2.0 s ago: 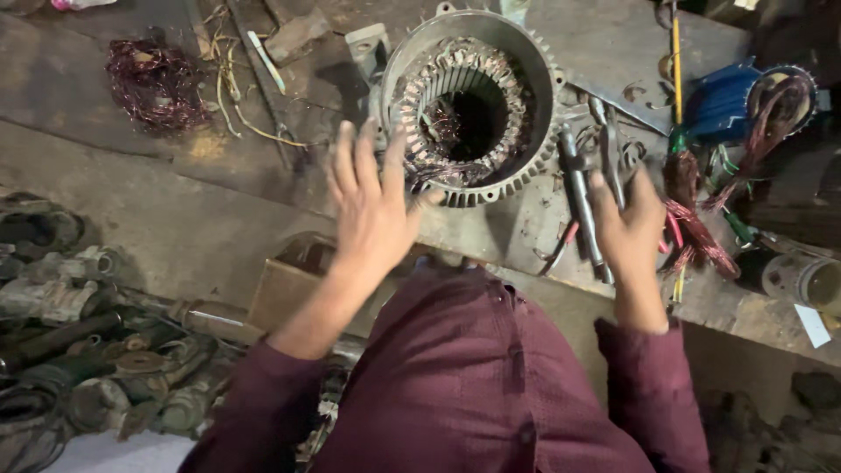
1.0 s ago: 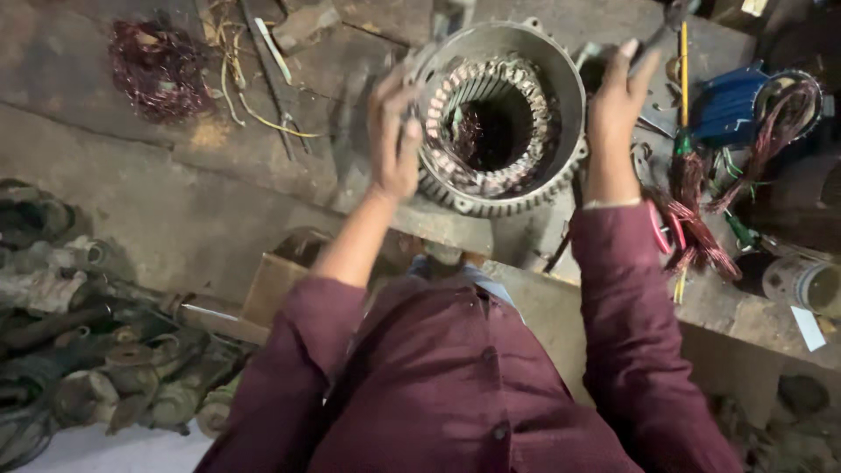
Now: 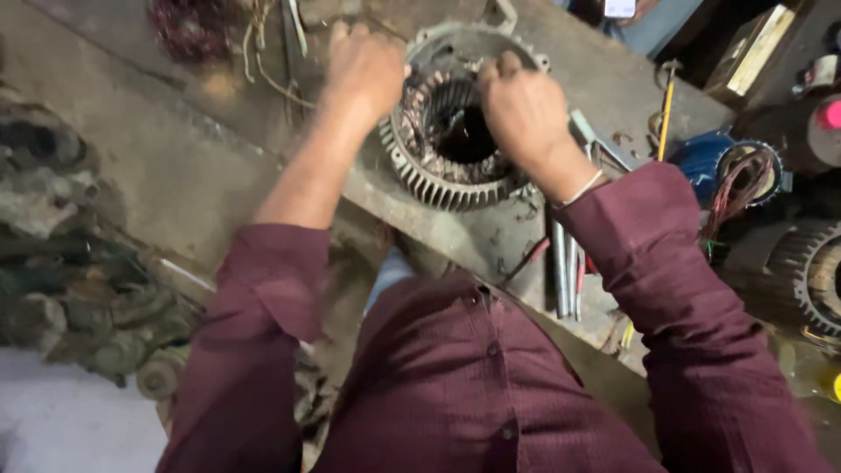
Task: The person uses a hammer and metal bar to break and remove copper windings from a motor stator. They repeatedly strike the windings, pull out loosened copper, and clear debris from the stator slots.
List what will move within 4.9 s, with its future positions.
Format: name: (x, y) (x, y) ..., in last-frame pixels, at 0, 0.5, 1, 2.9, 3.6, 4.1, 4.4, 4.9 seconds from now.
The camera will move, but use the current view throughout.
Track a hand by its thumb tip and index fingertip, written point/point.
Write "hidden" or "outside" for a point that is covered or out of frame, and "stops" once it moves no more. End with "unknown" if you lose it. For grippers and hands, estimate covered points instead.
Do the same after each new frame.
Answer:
grey finned motor stator housing: (463, 116) (468, 105) (469, 107) (458, 99) (471, 103) (470, 108) stops
dark metal pliers: (484, 72) (463, 71) (458, 80) (582, 144) (456, 109) (449, 128) (440, 143) (441, 140)
right hand: (492, 91)/(497, 83) (471, 100)/(469, 83) (477, 79)/(482, 60) (561, 149)/(583, 154) (484, 124)/(479, 112) (481, 136)/(473, 125) (468, 137)/(456, 126) (462, 120)/(452, 103)

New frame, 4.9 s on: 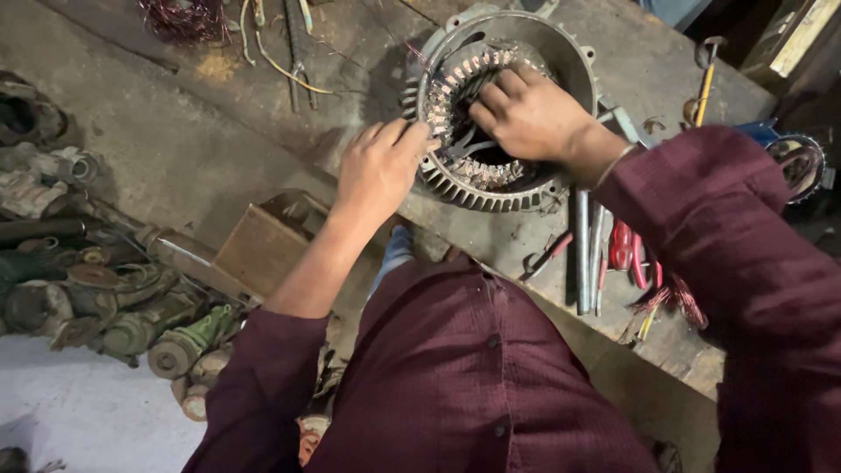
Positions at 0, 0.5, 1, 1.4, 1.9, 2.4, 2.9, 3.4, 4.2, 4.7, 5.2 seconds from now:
grey finned motor stator housing: (502, 110) (500, 104) (496, 107) (497, 107) (498, 110) (488, 113) (491, 110) (491, 112) stops
left hand: (434, 144)/(417, 142) (432, 143)/(415, 139) (428, 142)/(413, 139) (429, 143)/(412, 141) (426, 143)/(413, 137) (425, 150)/(411, 141) (426, 140)/(409, 139) (421, 138)/(407, 139) (419, 138)/(406, 135) (412, 139)/(402, 134) (410, 140)/(401, 135)
right hand: (495, 121)/(484, 100) (498, 124)/(491, 104) (481, 124)/(468, 99) (479, 111)/(476, 97) (486, 116)/(485, 103) (496, 141)/(492, 125) (493, 129)/(465, 103) (492, 134)/(482, 114) (476, 146)/(474, 111) (478, 118)/(474, 103) (479, 119)/(481, 105)

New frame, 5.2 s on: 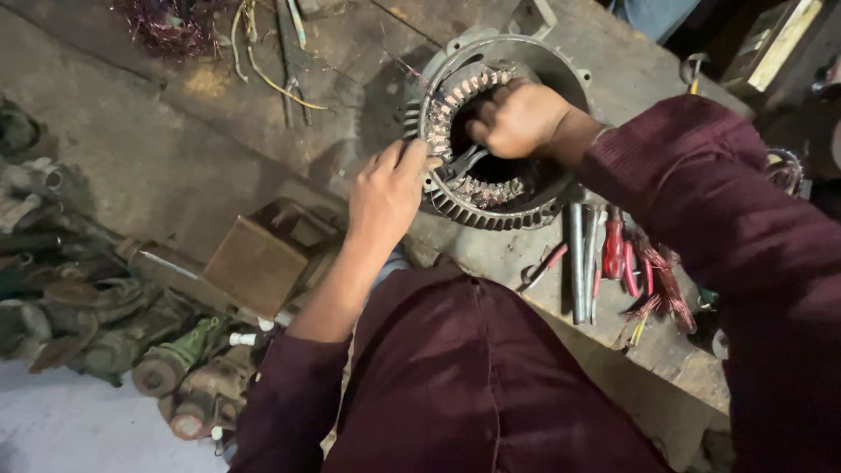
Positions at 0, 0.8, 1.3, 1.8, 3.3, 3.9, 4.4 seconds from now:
grey finned motor stator housing: (499, 129) (503, 120) (511, 120) (501, 119) (509, 121) (519, 117) (507, 114)
dark metal pliers: (468, 159) (475, 147) (476, 151) (469, 118) (626, 226) (640, 253) (530, 155)
left hand: (429, 156)/(422, 151) (457, 143)/(441, 143) (450, 139)/(442, 136) (410, 121)/(401, 117) (505, 193)/(485, 172) (511, 163)/(501, 153) (503, 163)/(490, 163)
right hand: (492, 133)/(494, 121) (498, 155)/(491, 124) (499, 146)/(507, 130) (521, 99)/(529, 99) (597, 248)/(612, 247) (627, 260)/(649, 247) (568, 142)/(568, 130)

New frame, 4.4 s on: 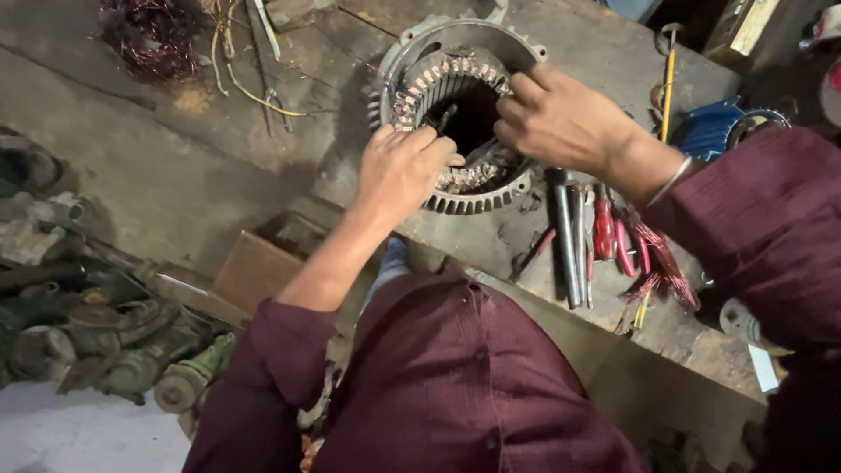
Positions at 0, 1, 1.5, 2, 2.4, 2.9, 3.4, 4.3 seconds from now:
grey finned motor stator housing: (460, 113) (454, 114) (454, 116) (463, 119) (463, 119) (469, 128) stops
dark metal pliers: (486, 151) (470, 165) (466, 158) (516, 148) (449, 112) (435, 111) (430, 91) (599, 191)
left hand: (456, 161)/(443, 162) (455, 157)/(440, 159) (418, 157)/(413, 152) (117, 30)/outside (390, 105)/(383, 92) (410, 92)/(405, 88) (404, 89)/(398, 81) (56, 36)/(34, 22)
right hand: (521, 133)/(520, 122) (523, 150)/(479, 145) (516, 144)/(504, 133) (536, 171)/(551, 162) (486, 126)/(485, 100) (452, 127)/(453, 107) (454, 100)/(459, 78) (586, 198)/(584, 214)

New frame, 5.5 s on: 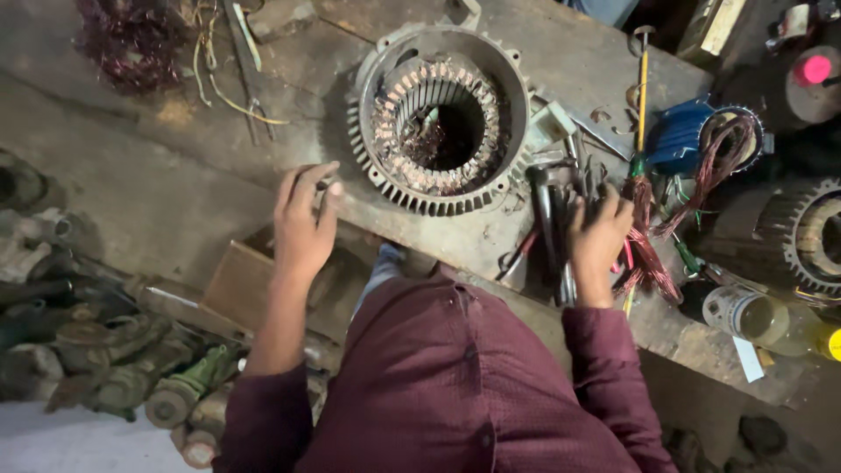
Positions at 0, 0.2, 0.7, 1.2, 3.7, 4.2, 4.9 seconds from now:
grey finned motor stator housing: (440, 118) (440, 118) (440, 118) (440, 118) outside (369, 27) (369, 27)
small heap of copper scraps: hidden hidden hidden hidden (364, 103) (389, 116) (409, 127)
left hand: (336, 187)/(332, 167) (323, 206)/(316, 189) (294, 155)/(294, 134) (295, 132)/(293, 110) outside (381, 119)/(372, 78) (396, 104)/(383, 76)
right hand: (575, 202)/(602, 181) (577, 209)/(602, 183) (524, 238)/(517, 212) (519, 225)/(536, 207) outside (413, 138)/(412, 107) (443, 177)/(442, 155)

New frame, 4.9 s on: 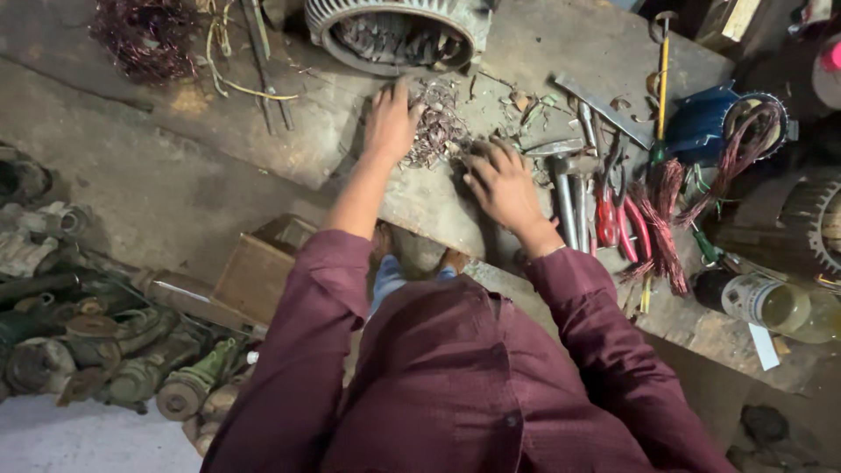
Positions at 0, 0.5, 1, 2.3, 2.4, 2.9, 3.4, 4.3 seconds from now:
grey finned motor stator housing: (398, 26) (398, 26) (398, 26) (398, 26) (398, 26) (398, 26) (398, 26) outside
small heap of copper scraps: (436, 131) (427, 134) (410, 145) (154, 44) hidden hidden hidden hidden
left hand: (419, 107)/(406, 80) (442, 164)/(447, 120) (412, 182)/(382, 115) (165, 36)/(121, 1) (172, 38)/(123, 5) (156, 49)/outside (328, 164)/(329, 151) outside
right hand: (468, 180)/(468, 158) (459, 167)/(442, 136) (472, 175)/(478, 141) (497, 224)/(501, 218) (497, 225)/(501, 217) (488, 221)/(490, 214) (475, 210)/(466, 186) (462, 153)/(480, 120)

